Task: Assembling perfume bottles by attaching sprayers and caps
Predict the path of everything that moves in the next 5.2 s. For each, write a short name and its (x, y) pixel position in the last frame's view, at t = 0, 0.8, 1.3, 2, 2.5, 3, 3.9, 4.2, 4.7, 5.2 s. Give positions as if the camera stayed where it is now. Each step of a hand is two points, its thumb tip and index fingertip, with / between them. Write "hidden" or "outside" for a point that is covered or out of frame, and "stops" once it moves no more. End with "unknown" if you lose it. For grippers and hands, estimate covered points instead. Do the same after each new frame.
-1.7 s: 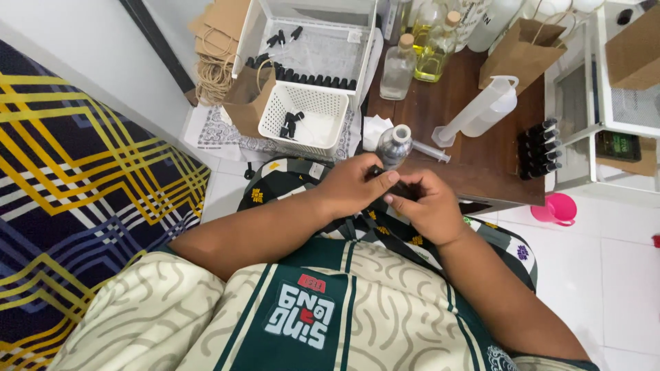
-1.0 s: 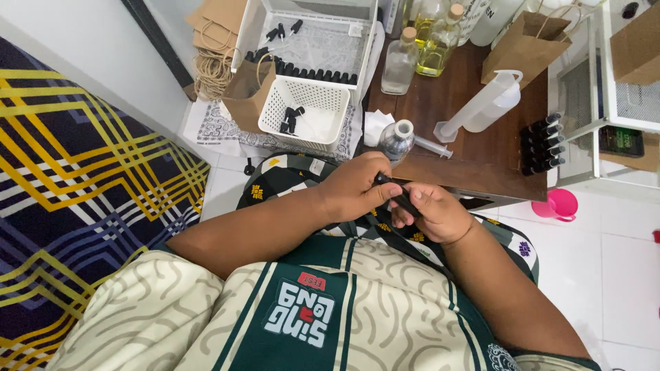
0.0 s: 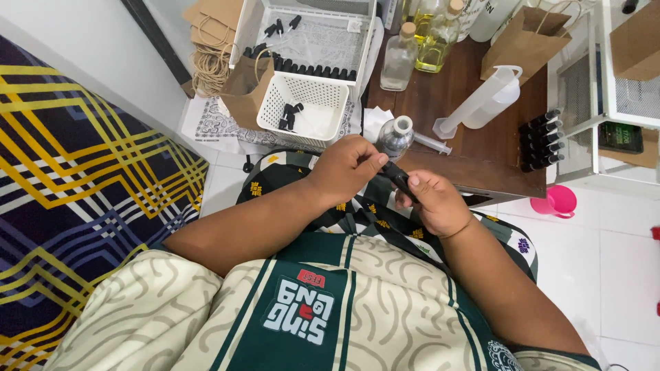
black spray bottle: (399, 179) (403, 175) (401, 174) (432, 173) (443, 181) (453, 182) (454, 182) (459, 183) (475, 187) (472, 169)
clear plastic cap: hidden hidden hidden hidden (288, 141) (279, 140) (274, 142) (273, 140) hidden hidden
left hand: (383, 152)/(375, 162) (391, 168)/(388, 160) (385, 158)/(384, 155) (370, 170)/(379, 160) (288, 130)/(313, 131) (274, 129)/(298, 129) (269, 130)/(294, 131) (268, 130)/(292, 131) (313, 156)/(310, 147) (324, 175)/(325, 157)
right hand: (411, 176)/(397, 182) (397, 188)/(404, 168) (399, 186)/(405, 169) (441, 167)/(434, 155) (469, 154)/(443, 168) (474, 160)/(459, 170) (475, 161)/(460, 172) (478, 159)/(464, 171) (484, 166)/(472, 174) (489, 150)/(472, 160)

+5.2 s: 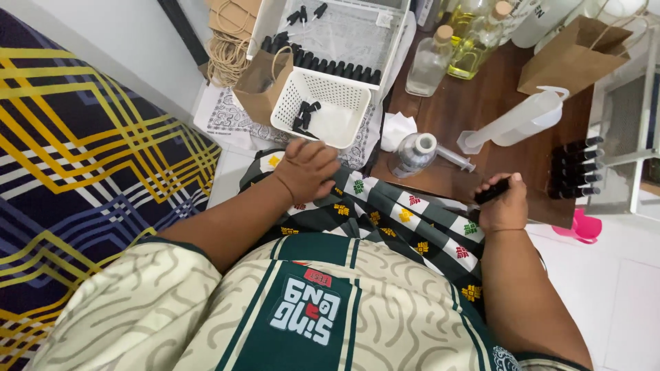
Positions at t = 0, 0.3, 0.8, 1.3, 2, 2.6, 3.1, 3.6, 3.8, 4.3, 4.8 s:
black spray bottle: (493, 191) (486, 183) (483, 183) (487, 184) (411, 203) (448, 194) (483, 187) (527, 183) (546, 187) (559, 185) (554, 195)
clear plastic cap: hidden hidden hidden (359, 100) (394, 191) (460, 177) (511, 166) (564, 173) (591, 175) (599, 186) (596, 178)
left hand: (334, 181)/(336, 164) (346, 145)/(335, 132) (344, 141)/(338, 137) (359, 101)/(362, 92) (396, 200)/(413, 186) (395, 232)/(419, 188) (281, 142)/(311, 144) (292, 137)/(318, 139) stops
right hand: (515, 173)/(494, 182) (510, 166)/(484, 173) (503, 164)/(477, 172) (531, 163)/(479, 177) (442, 183)/(395, 197) (409, 206)/(408, 212) (498, 181)/(489, 167) (536, 171)/(557, 178) (559, 168)/(577, 182) (585, 194)/(600, 179) (592, 183)/(600, 169)

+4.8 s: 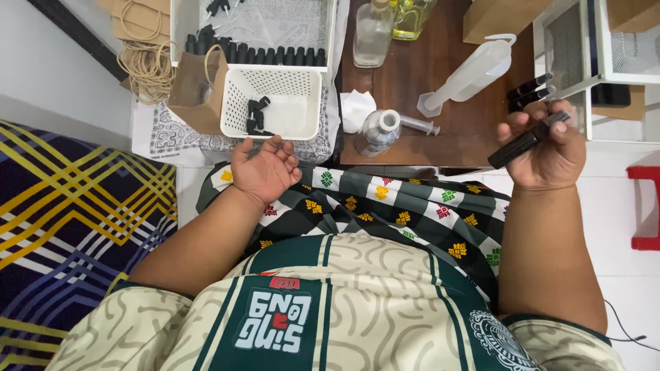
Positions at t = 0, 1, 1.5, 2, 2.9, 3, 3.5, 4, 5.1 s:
black spray bottle: (522, 144) (427, 139) (426, 137) (426, 139) (420, 137) (421, 137) (419, 138) (419, 140) (438, 128)
clear plastic cap: (557, 120) (428, 134) (429, 130) (430, 132) (424, 131) (423, 129) (421, 131) (421, 131) (452, 113)
left hand: (251, 142)/(276, 141) (252, 145)/(279, 151) (281, 200)/(270, 183) (220, 133)/(215, 120) (218, 106)/(209, 100) (218, 105)/(210, 99) (223, 103)/(216, 94) (228, 104)/(220, 93) (211, 64)/(209, 56)
right hand: (554, 126)/(560, 110) (415, 143)/(419, 129) (411, 143)/(416, 129) (410, 147)/(415, 134) (406, 146)/(409, 134) (405, 147)/(408, 136) (405, 147)/(407, 138) (406, 147)/(409, 138) (428, 130)/(429, 124)

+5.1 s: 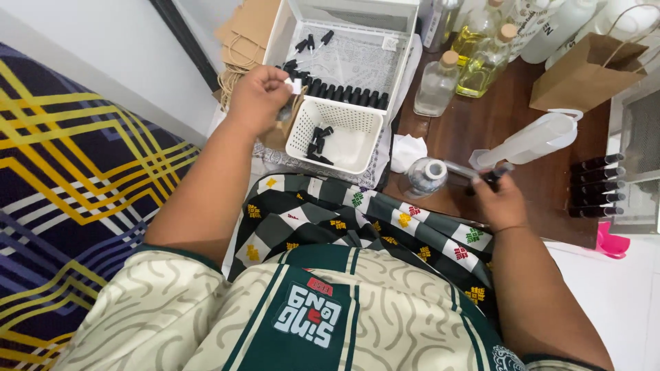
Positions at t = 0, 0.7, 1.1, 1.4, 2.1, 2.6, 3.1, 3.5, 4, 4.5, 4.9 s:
black spray bottle: (487, 179) (494, 197) (487, 198) (482, 191) (489, 192) (481, 218) (481, 264) (489, 276) (483, 257) (468, 267) (465, 271)
clear plastic cap: (504, 168) (519, 187) (507, 188) (502, 180) (512, 184) (508, 201) (512, 253) (515, 265) (506, 247) (477, 273) (473, 277)
small sticker label: hidden hidden hidden hidden hidden (388, 203) (431, 277) (440, 282) (433, 251) (433, 244) (432, 251)
left hand: (290, 88)/(290, 81) (274, 100)/(278, 96) (280, 109)/(278, 109) (289, 111)/(284, 108) (282, 98)/(282, 98) (380, 217)/(377, 219) (436, 291)/(429, 289) (438, 295)/(442, 280) (424, 248)/(429, 246) (421, 241)/(424, 238) (422, 252)/(426, 243)
right hand: (476, 180)/(479, 175) (483, 197)/(486, 191) (475, 198)/(479, 191) (472, 192)/(475, 184) (481, 192)/(481, 183) (438, 229)/(453, 221) (437, 276)/(449, 258) (442, 282)/(450, 287) (444, 251)/(455, 238) (436, 253)/(449, 241) (437, 253)/(444, 244)

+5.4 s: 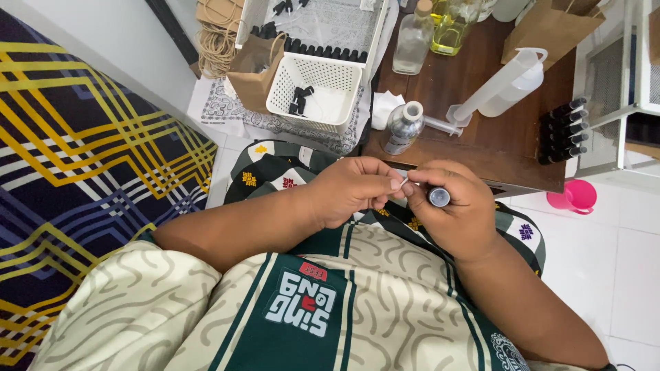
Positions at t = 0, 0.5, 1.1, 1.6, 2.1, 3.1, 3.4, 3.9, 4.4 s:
black spray bottle: (433, 193) (430, 196) (429, 194) (430, 198) (427, 195) (425, 192) (420, 195) (418, 198) (445, 174)
clear plastic cap: (439, 197) (434, 201) (433, 199) (429, 205) (429, 200) (429, 195) (421, 197) (424, 200) (468, 152)
left hand: (399, 184)/(402, 181) (398, 182)/(401, 182) (399, 182)/(401, 182) (396, 182)/(400, 181) (395, 182)/(399, 181) (392, 182)/(405, 176) (392, 186)/(399, 183) (379, 168)/(387, 170) (288, 135)/(296, 138)
right hand: (408, 183)/(410, 173) (408, 182)/(411, 177) (406, 182)/(409, 174) (406, 182)/(406, 178) (406, 183)/(406, 179) (406, 185)/(408, 187) (398, 191)/(401, 191) (394, 196)/(398, 194) (423, 170)/(426, 173)

